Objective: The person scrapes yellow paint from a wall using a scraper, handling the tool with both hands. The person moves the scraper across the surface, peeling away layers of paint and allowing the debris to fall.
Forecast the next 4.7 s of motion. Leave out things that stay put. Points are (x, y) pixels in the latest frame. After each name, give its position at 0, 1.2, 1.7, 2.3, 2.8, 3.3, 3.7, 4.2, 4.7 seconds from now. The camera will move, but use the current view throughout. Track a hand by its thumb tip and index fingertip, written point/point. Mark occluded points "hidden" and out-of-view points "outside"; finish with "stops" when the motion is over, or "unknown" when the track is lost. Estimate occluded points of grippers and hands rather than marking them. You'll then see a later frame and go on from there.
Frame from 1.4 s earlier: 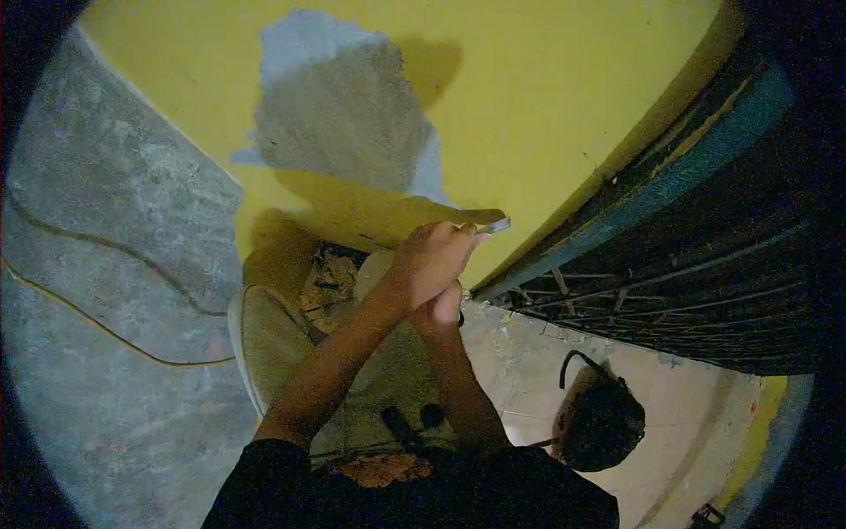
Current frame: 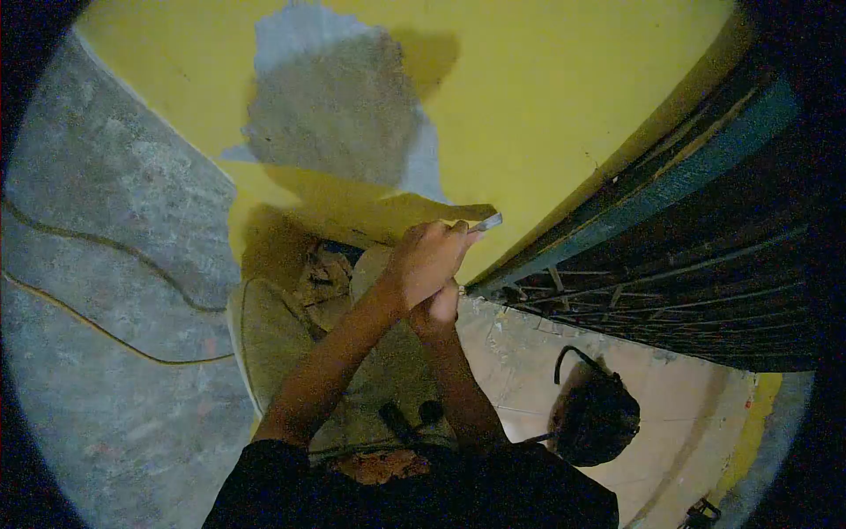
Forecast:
metal paint scraper with yellow handle: (476, 229) (479, 229) (502, 238) (480, 232) (479, 233) (501, 237) (493, 235) (419, 228) (340, 221)
left hand: (473, 240)/(457, 240) (477, 244)/(461, 244) (496, 253)/(482, 252) (477, 246)/(458, 248) (470, 254)/(460, 252) (497, 248)/(487, 241) (492, 250)/(480, 248) (424, 225)/(433, 238) (312, 208)/(354, 216)
right hand: (444, 261)/(421, 248) (436, 261)/(425, 248) (470, 270)/(452, 251) (460, 257)/(432, 247) (462, 253)/(433, 240) (471, 261)/(452, 247) (472, 260)/(455, 240) (399, 257)/(416, 235) (349, 250)/(347, 247)

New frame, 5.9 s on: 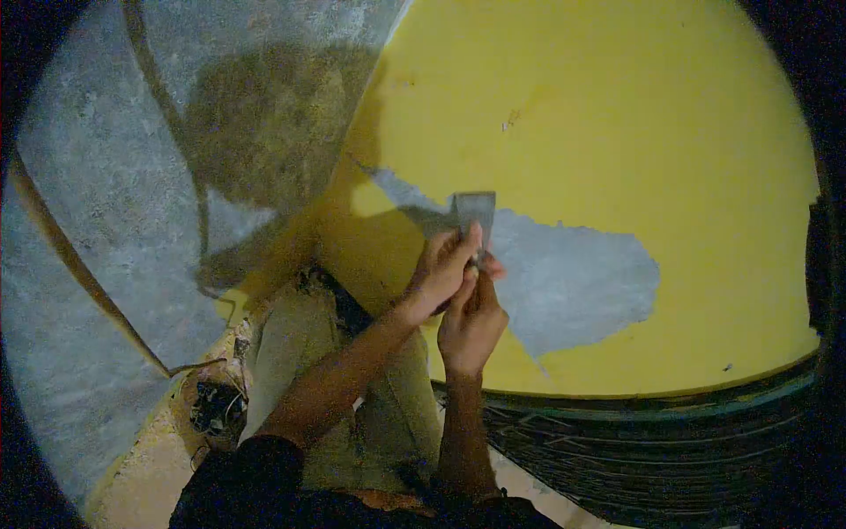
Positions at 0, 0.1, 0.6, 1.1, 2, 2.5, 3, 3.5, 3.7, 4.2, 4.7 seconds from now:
metal paint scraper with yellow handle: (473, 238) (477, 225) (482, 261) (478, 259) (470, 230) (501, 280) (508, 289) (507, 291) (511, 288) stops
left hand: (476, 227)/(482, 257) (476, 216)/(484, 248) (487, 238)/(488, 262) (488, 240)/(487, 261) (465, 213)/(472, 236) (505, 264)/(505, 261) (519, 279)/(518, 278) (514, 268)/(500, 284) (516, 264)/(510, 279) (521, 266)/(513, 292) (520, 264)/(514, 289)
right hand: (475, 270)/(478, 263) (474, 265)/(476, 261) (478, 294)/(471, 301) (470, 292)/(463, 300) (471, 265)/(465, 264) (497, 318)/(494, 304) (496, 329)/(498, 324) (503, 327)/(492, 318) (506, 326)/(504, 318) (508, 325)/(497, 331) (506, 325)/(502, 334)

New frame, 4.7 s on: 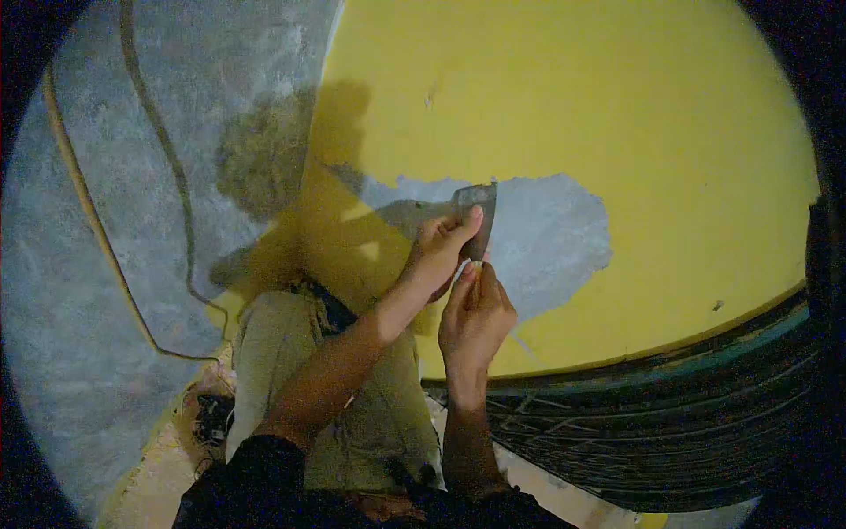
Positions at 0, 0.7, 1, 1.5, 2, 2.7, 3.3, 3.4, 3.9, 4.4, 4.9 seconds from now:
metal paint scraper with yellow handle: (477, 235) (477, 250) (494, 241) (501, 230) (467, 227) (505, 235) (494, 234) (495, 234) (464, 205) (498, 241) (502, 233)
left hand: (480, 213)/(480, 240) (474, 224)/(476, 257) (495, 220)/(492, 248) (496, 201)/(497, 232) (458, 206)/(471, 224) (497, 221)/(502, 233) (497, 218)/(498, 238) (498, 214)/(499, 236) (458, 188)/(466, 212) (497, 220)/(504, 233) (501, 214)/(502, 236)
right hand: (472, 266)/(471, 279) (479, 284)/(478, 281) (495, 278)/(495, 272) (509, 262)/(502, 278) (479, 262)/(477, 261) (509, 285)/(523, 273) (495, 279)/(506, 269) (499, 278)/(512, 266) (476, 246)/(483, 234) (498, 291)/(521, 274) (504, 278)/(520, 264)

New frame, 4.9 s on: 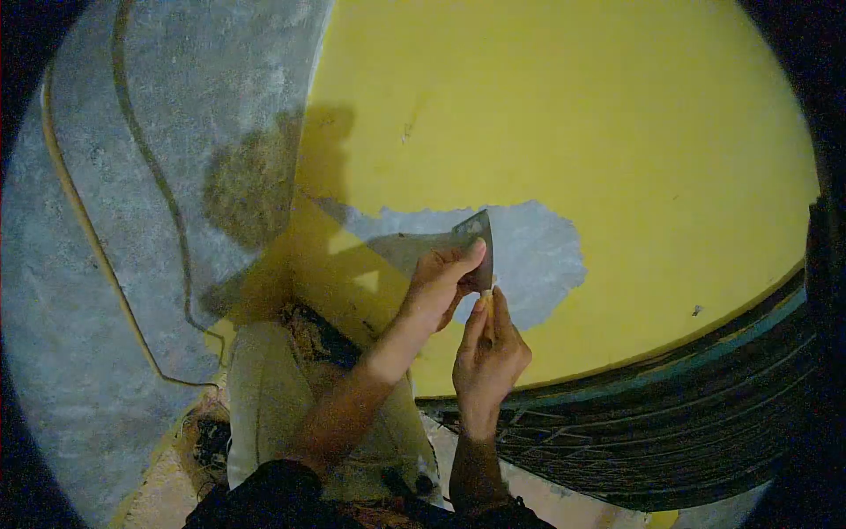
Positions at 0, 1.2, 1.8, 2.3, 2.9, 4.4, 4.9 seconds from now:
metal paint scraper with yellow handle: (481, 262) (479, 254) (451, 238) (467, 249) (433, 240) (445, 258) (437, 234)
left hand: (479, 244)/(482, 263) (472, 241)/(481, 257) (440, 219)/(455, 234) (463, 232)/(471, 248) (424, 217)/(434, 243) (442, 240)/(454, 259) (434, 224)/(443, 243)
right hand: (484, 304)/(499, 290) (481, 288)/(490, 282) (453, 275)/(460, 265) (466, 284)/(478, 273) (435, 276)/(442, 270) (446, 293)/(449, 287) (449, 266)/(452, 259)

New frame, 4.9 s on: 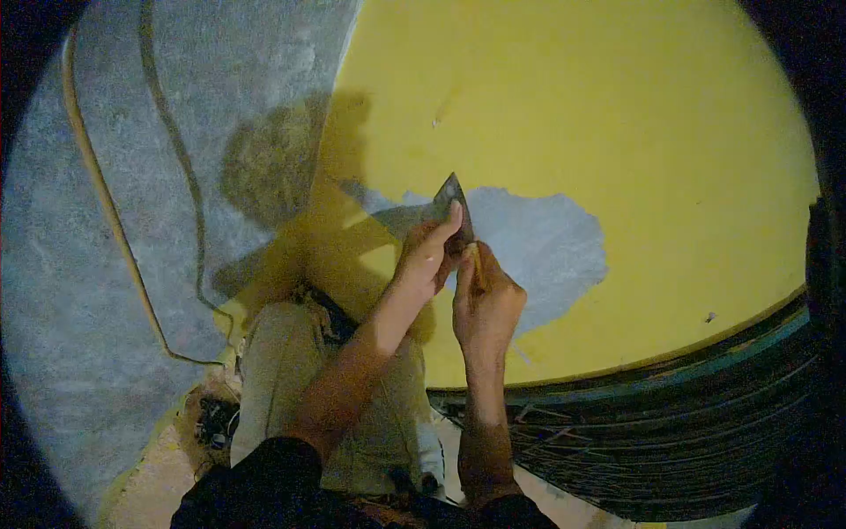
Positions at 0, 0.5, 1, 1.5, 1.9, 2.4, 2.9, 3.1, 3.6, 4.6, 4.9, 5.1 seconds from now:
metal paint scraper with yellow handle: (461, 222) (471, 242) (451, 211) (455, 249) (468, 245) (462, 242) (455, 227) (471, 243) (474, 240) (465, 235) (472, 238) (435, 210)
left hand: (458, 212)/(465, 232) (470, 228)/(476, 248) (443, 195)/(455, 217) (449, 235)/(462, 246) (464, 237)/(469, 252) (458, 224)/(463, 245) (453, 205)/(457, 230) (473, 234)/(471, 250) (471, 226)/(475, 244) (465, 217)/(467, 237) (469, 212)/(475, 233) (448, 209)/(453, 226)
right hand: (473, 256)/(476, 248) (466, 280)/(474, 271) (456, 245)/(466, 235) (459, 302)/(477, 286) (471, 288)/(486, 270) (457, 285)/(471, 268) (458, 266)/(464, 250) (471, 290)/(479, 273) (484, 279)/(489, 266) (467, 272)/(470, 263) (481, 277)/(484, 266) (450, 251)/(455, 239)

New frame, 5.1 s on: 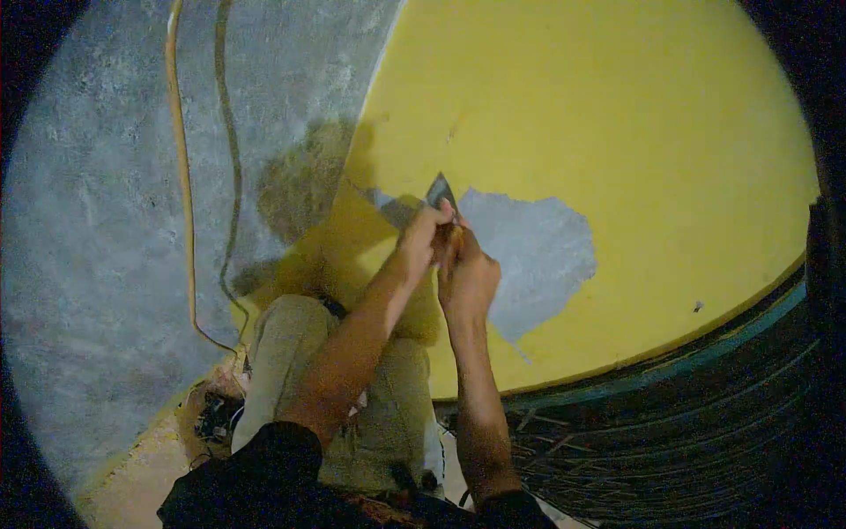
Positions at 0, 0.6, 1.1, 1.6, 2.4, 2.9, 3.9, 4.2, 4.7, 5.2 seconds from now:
metal paint scraper with yellow handle: (447, 213) (468, 229) (465, 224) (451, 216) (464, 235) (462, 232) (464, 244) (462, 241) (459, 235) (459, 235)
left hand: (458, 214)/(461, 229) (472, 224)/(473, 238) (465, 215)/(470, 229) (450, 203)/(457, 222) (459, 219)/(464, 236) (460, 219)/(463, 234) (466, 229)/(467, 249) stops
right hand: (458, 246)/(462, 237) (467, 259)/(472, 253) (466, 254)/(470, 248) (452, 248)/(457, 240) (459, 267)/(467, 258) (457, 262)/(465, 255) (467, 273)/(473, 269) (458, 275)/(468, 268) (453, 271)/(467, 260) (453, 263)/(464, 258)

